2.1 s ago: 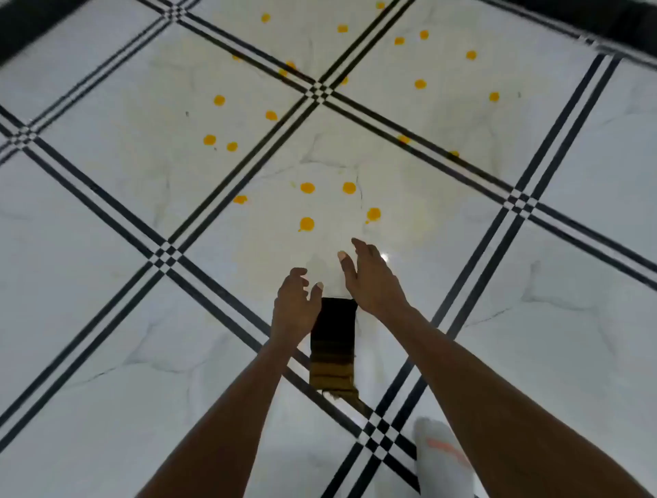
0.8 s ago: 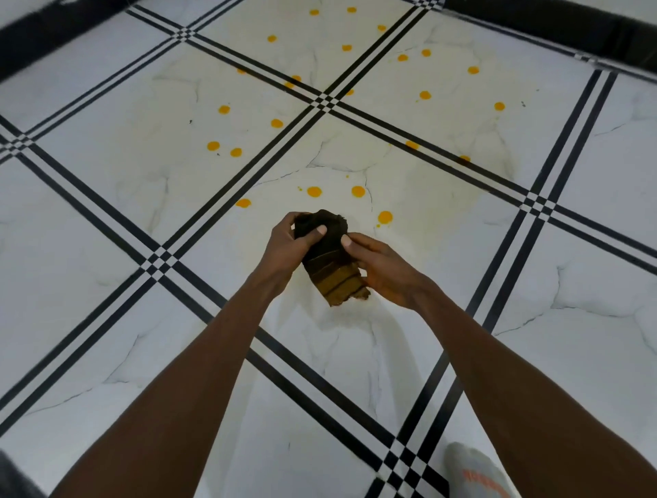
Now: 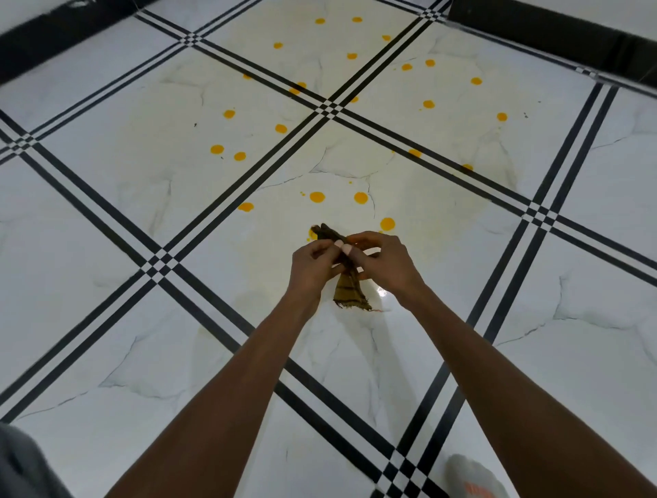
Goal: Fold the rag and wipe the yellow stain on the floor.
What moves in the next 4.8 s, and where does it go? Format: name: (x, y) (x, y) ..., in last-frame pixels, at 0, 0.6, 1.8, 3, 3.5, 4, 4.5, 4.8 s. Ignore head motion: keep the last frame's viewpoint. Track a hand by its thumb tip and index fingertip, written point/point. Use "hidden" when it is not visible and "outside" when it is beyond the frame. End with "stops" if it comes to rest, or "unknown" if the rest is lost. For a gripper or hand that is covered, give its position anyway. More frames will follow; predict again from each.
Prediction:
dark and yellow plaid rag: (347, 269) (353, 262) (381, 235) (333, 172) (306, 161) (303, 170) (338, 236) (324, 193)
left hand: (338, 245)/(344, 245) (310, 238)/(314, 235) (303, 237)/(304, 240) (257, 240)/(246, 220) (223, 236)/(209, 220) stops
right hand: (342, 243)/(345, 240) (400, 235)/(385, 230) (371, 242)/(369, 228) (315, 184)/(320, 161) (292, 169)/(294, 152) (295, 181)/(287, 162) (320, 243)/(320, 218) (312, 202)/(314, 179)

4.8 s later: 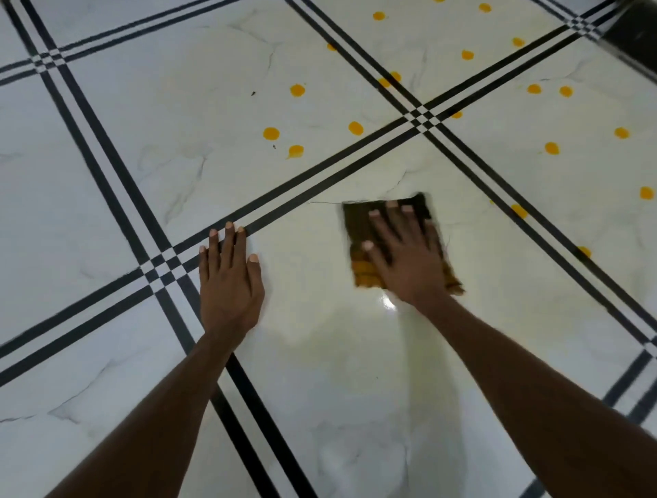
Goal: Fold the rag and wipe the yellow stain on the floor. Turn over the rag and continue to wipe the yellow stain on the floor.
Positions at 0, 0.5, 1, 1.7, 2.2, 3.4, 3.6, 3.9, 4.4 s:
dark and yellow plaid rag: (395, 244) (429, 239) (435, 241) (554, 230) (548, 216) (458, 244) (471, 189) (473, 236) (469, 230)
left hand: (250, 257)/(235, 230) (255, 257)/(236, 230) (309, 248)/(301, 220) (402, 227)/(403, 198) (401, 228)/(402, 198) (398, 229)/(400, 198) (402, 227)/(403, 195) (401, 226)/(403, 196) (462, 196)/(443, 190)
right hand: (372, 244)/(382, 212) (402, 235)/(415, 205) (413, 236)/(422, 209) (535, 214)/(550, 199) (523, 204)/(542, 184) (423, 242)/(434, 208) (448, 187)/(462, 158) (446, 228)/(460, 202) (492, 213)/(482, 195)

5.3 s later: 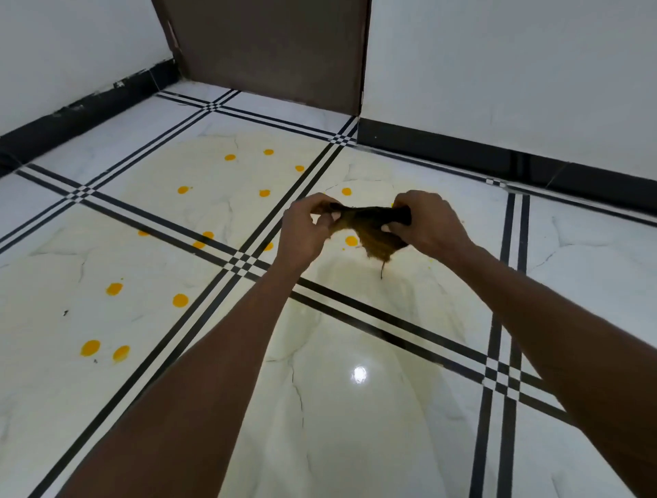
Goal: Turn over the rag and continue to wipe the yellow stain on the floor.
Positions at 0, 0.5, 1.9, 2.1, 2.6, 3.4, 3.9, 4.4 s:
dark and yellow plaid rag: (376, 228) (371, 278) (362, 218) (385, 255) (367, 259) (366, 264) (344, 191) (328, 212)
left hand: (332, 213)/(339, 207) (326, 284)/(333, 282) (316, 241)/(313, 222) (317, 240)/(313, 223) (318, 238)/(313, 222) (316, 239)/(313, 222) (241, 246)/(232, 234) (242, 248)/(232, 231)
right hand: (385, 224)/(395, 218) (389, 288)/(398, 288) (347, 213)/(351, 199) (372, 255)/(369, 230) (353, 258)/(348, 236) (345, 266)/(344, 246) (328, 186)/(331, 174) (311, 212)/(308, 197)

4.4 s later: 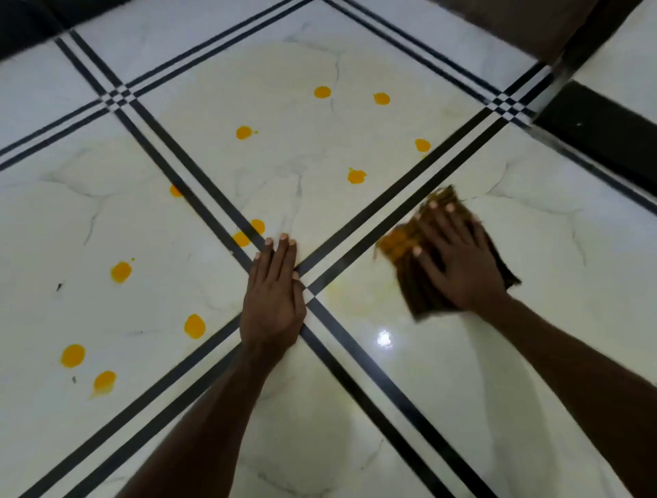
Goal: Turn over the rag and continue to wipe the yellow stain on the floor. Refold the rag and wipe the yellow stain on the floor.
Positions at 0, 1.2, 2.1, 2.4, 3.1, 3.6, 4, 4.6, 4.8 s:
dark and yellow plaid rag: (445, 255) (417, 219) (390, 316) (446, 306) (471, 261) (446, 215) (452, 270) (463, 258) (462, 257)
left hand: (295, 275)/(288, 241) (298, 272)/(289, 241) (307, 278)/(289, 251) (419, 288)/(404, 276) (512, 188)/(502, 187) (429, 158)/(417, 156) (461, 229)/(444, 232) (454, 245)/(453, 241) (452, 222)/(451, 222)
right hand: (417, 247)/(419, 213) (388, 212)/(402, 185) (370, 311)/(367, 272) (433, 286)/(429, 250) (487, 246)/(439, 256) (495, 225)/(472, 224) (497, 217)/(463, 227) (498, 220)/(473, 222) (503, 225)/(489, 225)

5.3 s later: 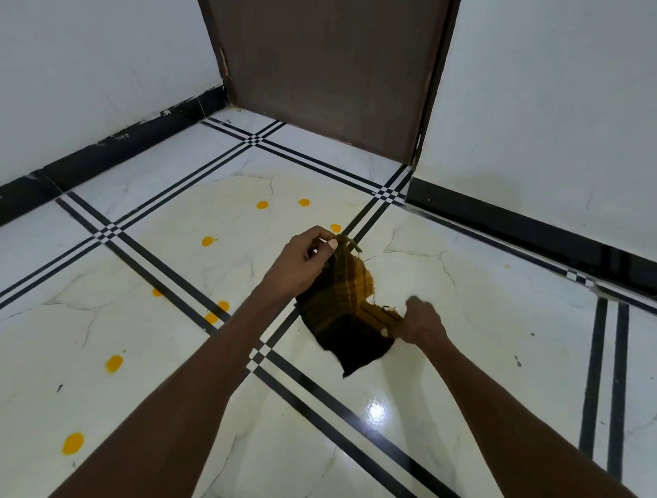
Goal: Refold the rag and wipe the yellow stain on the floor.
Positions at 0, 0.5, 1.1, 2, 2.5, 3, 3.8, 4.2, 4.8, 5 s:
dark and yellow plaid rag: (343, 306) (322, 265) (334, 291) (345, 267) (345, 267) (317, 263) hidden hidden outside outside
left hand: (334, 239)/(338, 245) (308, 190)/(313, 182) (301, 263)/(315, 275) (318, 249)/(313, 234) (305, 241)/(301, 251) (236, 202)/(258, 225) unknown
right hand: (378, 335)/(404, 309) (333, 273)/(331, 271) (342, 264)/(331, 260) (371, 255)/(374, 242) (375, 239)/(374, 252) (341, 219)/(326, 247) unknown

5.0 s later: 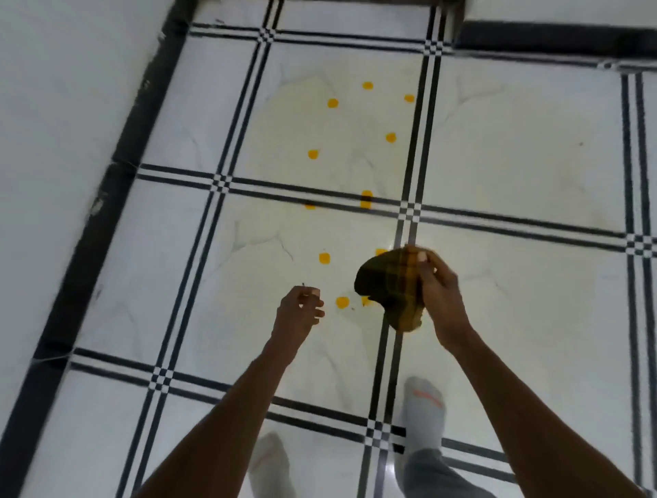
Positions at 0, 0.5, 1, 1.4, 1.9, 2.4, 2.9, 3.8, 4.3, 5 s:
dark and yellow plaid rag: (395, 283) (361, 296) (359, 300) (394, 266) (360, 299) (340, 303) (337, 306) (356, 202) (329, 194) (355, 215)
left hand: (317, 296)/(318, 297) (312, 265)/(313, 265) (302, 259)/(304, 257) (296, 252)/(297, 245) (297, 254)/(299, 241) (290, 250)/(290, 239) (292, 251)/(290, 239) (295, 227)/(286, 208) (290, 224)/(285, 206) (286, 223)/(282, 208)
right hand: (420, 253)/(404, 250) (334, 302)/(342, 313) (342, 289)/(346, 283) (375, 260)/(384, 239) (347, 306)/(339, 282) (327, 311)/(318, 288) (322, 314)/(314, 291) (339, 196)/(347, 178) (312, 193)/(314, 176) (338, 212)/(341, 194)

